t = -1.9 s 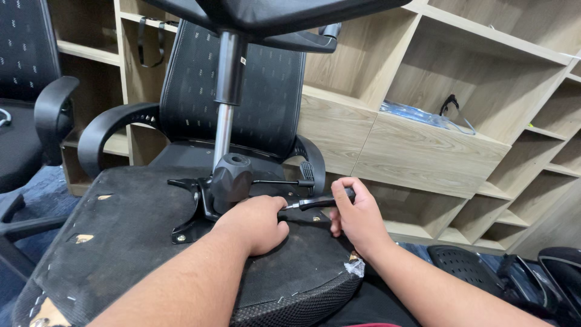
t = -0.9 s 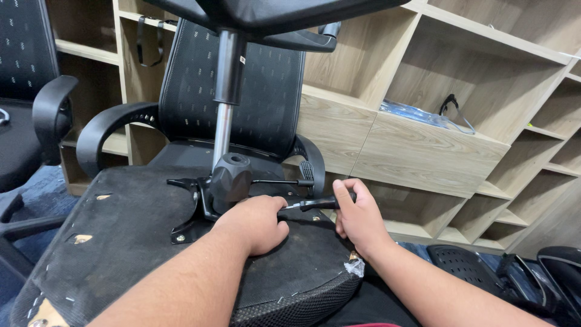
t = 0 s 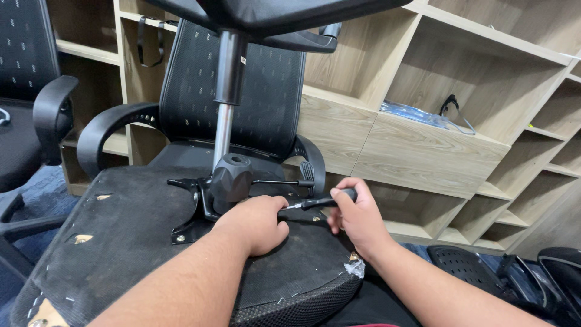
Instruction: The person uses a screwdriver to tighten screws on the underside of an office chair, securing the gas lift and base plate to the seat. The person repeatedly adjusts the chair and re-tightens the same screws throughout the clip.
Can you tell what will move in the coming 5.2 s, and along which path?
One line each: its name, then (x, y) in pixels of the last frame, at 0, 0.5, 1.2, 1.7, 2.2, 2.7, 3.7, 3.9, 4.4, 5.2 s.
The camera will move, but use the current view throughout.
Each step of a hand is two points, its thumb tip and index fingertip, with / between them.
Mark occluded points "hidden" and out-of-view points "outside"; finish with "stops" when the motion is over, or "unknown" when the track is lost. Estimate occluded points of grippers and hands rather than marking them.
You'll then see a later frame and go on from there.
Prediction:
right hand: (333, 189)/(336, 186) (340, 198)/(339, 188) (333, 185)/(330, 197) (338, 190)/(343, 184) (342, 194)/(343, 184) (341, 190)/(340, 189) (336, 193)/(342, 183) (339, 189)/(337, 189) (336, 189)/(337, 192) (335, 191)/(335, 185)

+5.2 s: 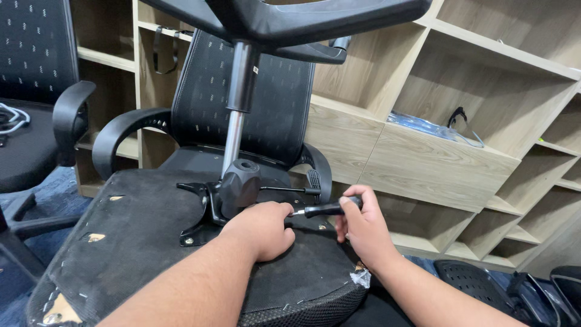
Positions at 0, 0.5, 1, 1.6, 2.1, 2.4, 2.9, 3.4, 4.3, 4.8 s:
right hand: (342, 198)/(342, 193) (346, 203)/(344, 197) (341, 198)/(340, 200) (353, 198)/(347, 198) (346, 196)/(342, 200) (352, 193)/(343, 198) (341, 201)/(339, 202) (341, 205)/(349, 195) (340, 191)/(335, 203) (348, 194)/(337, 198)

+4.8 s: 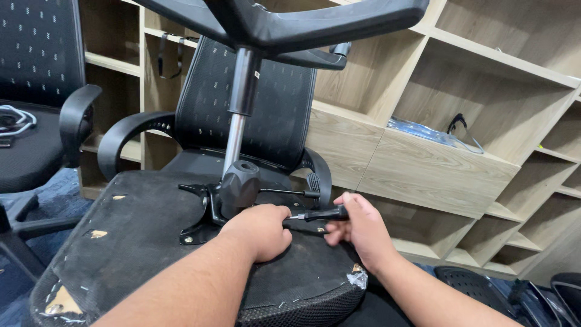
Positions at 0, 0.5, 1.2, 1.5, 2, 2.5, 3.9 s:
black-handled screwdriver: (314, 215) (317, 215) (327, 206) (333, 196) (311, 230) (316, 230) (274, 194)
black office chair seat with gas lift and base: (223, 201) (223, 201) (223, 201) (223, 201) (223, 201) (223, 202) (199, 207)
left hand: (285, 235)/(286, 221) (284, 235)/(288, 218) (277, 221)/(261, 229) (198, 142)/(202, 167) (195, 195)/(185, 202) (132, 239)/(76, 252) (169, 237)/(132, 243)
right hand: (346, 196)/(335, 200) (339, 207)/(340, 196) (357, 193)/(353, 197) (361, 192)/(353, 192) (323, 193)/(313, 199) (329, 194)/(318, 203) (303, 177)/(308, 155)

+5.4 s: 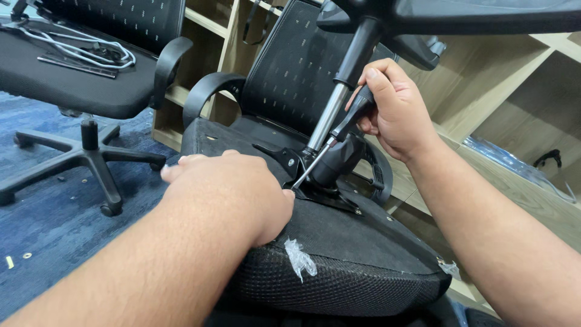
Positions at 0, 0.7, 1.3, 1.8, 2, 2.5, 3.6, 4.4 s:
black-handled screwdriver: (338, 134) (343, 136) (343, 131) (347, 117) (347, 122) (352, 118) (385, 141) (392, 174)
black office chair seat with gas lift and base: (303, 174) (322, 175) (322, 175) (322, 175) (322, 175) (322, 175) (322, 175) (320, 137)
left hand: (286, 195)/(242, 179) (315, 169)/(319, 165) (317, 169)/(317, 166) (342, 128)/(338, 93) (354, 141)/(336, 125) (362, 135)/(332, 139) (289, 148)/(293, 150) (306, 171)/(299, 163)
right hand: (369, 70)/(365, 81) (367, 87)/(378, 74) (369, 83)/(378, 72) (362, 59)/(365, 65) (359, 60)/(365, 65) (369, 66)/(375, 67) (425, 109)/(438, 110) (424, 156)/(433, 158)

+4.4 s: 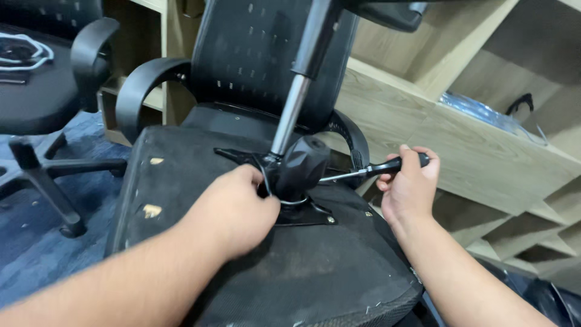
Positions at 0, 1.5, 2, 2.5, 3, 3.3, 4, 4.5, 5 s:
black-handled screwdriver: (372, 171) (361, 201) (362, 207) (382, 231) (378, 234) (382, 231) (365, 196) (396, 185) (433, 200)
black office chair seat with gas lift and base: (276, 182) (272, 177) (274, 192) (278, 211) (281, 207) (280, 210) (271, 188) stops
left hand: (272, 199)/(263, 184) (308, 205)/(295, 174) (280, 182)/(272, 163) (155, 132)/(120, 121) (158, 137)/(112, 121) (155, 145)/(107, 132) (262, 131)/(248, 118) (377, 202)/(374, 200) (375, 236)/(360, 238)
right hand: (405, 149)/(415, 149) (389, 182)/(395, 183) (377, 186)/(394, 183) (380, 183)/(374, 182) (369, 188)/(363, 189) (388, 182)/(376, 189) (397, 186)/(385, 190) (424, 178)/(444, 168) (460, 187)/(487, 168)

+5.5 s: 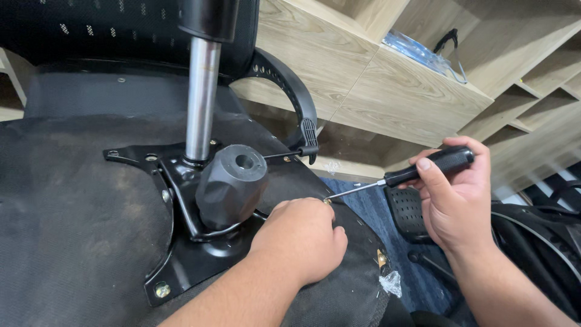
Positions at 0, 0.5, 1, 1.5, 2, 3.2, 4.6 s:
black-handled screwdriver: (393, 179) (382, 170) (363, 153) (358, 150) (351, 144) (374, 159) (23, 210)
left hand: (338, 232)/(323, 236) (336, 233)/(324, 233) (335, 234)/(327, 226) (332, 232)/(326, 229) (333, 234)/(327, 231) (349, 211)/(334, 166) outside
right hand: (424, 164)/(448, 141) (405, 155)/(436, 121) (390, 97)/(389, 96) (411, 78)/(385, 83) (377, 62)/(380, 96) (428, 80)/(419, 102) (246, 194)/(225, 144)

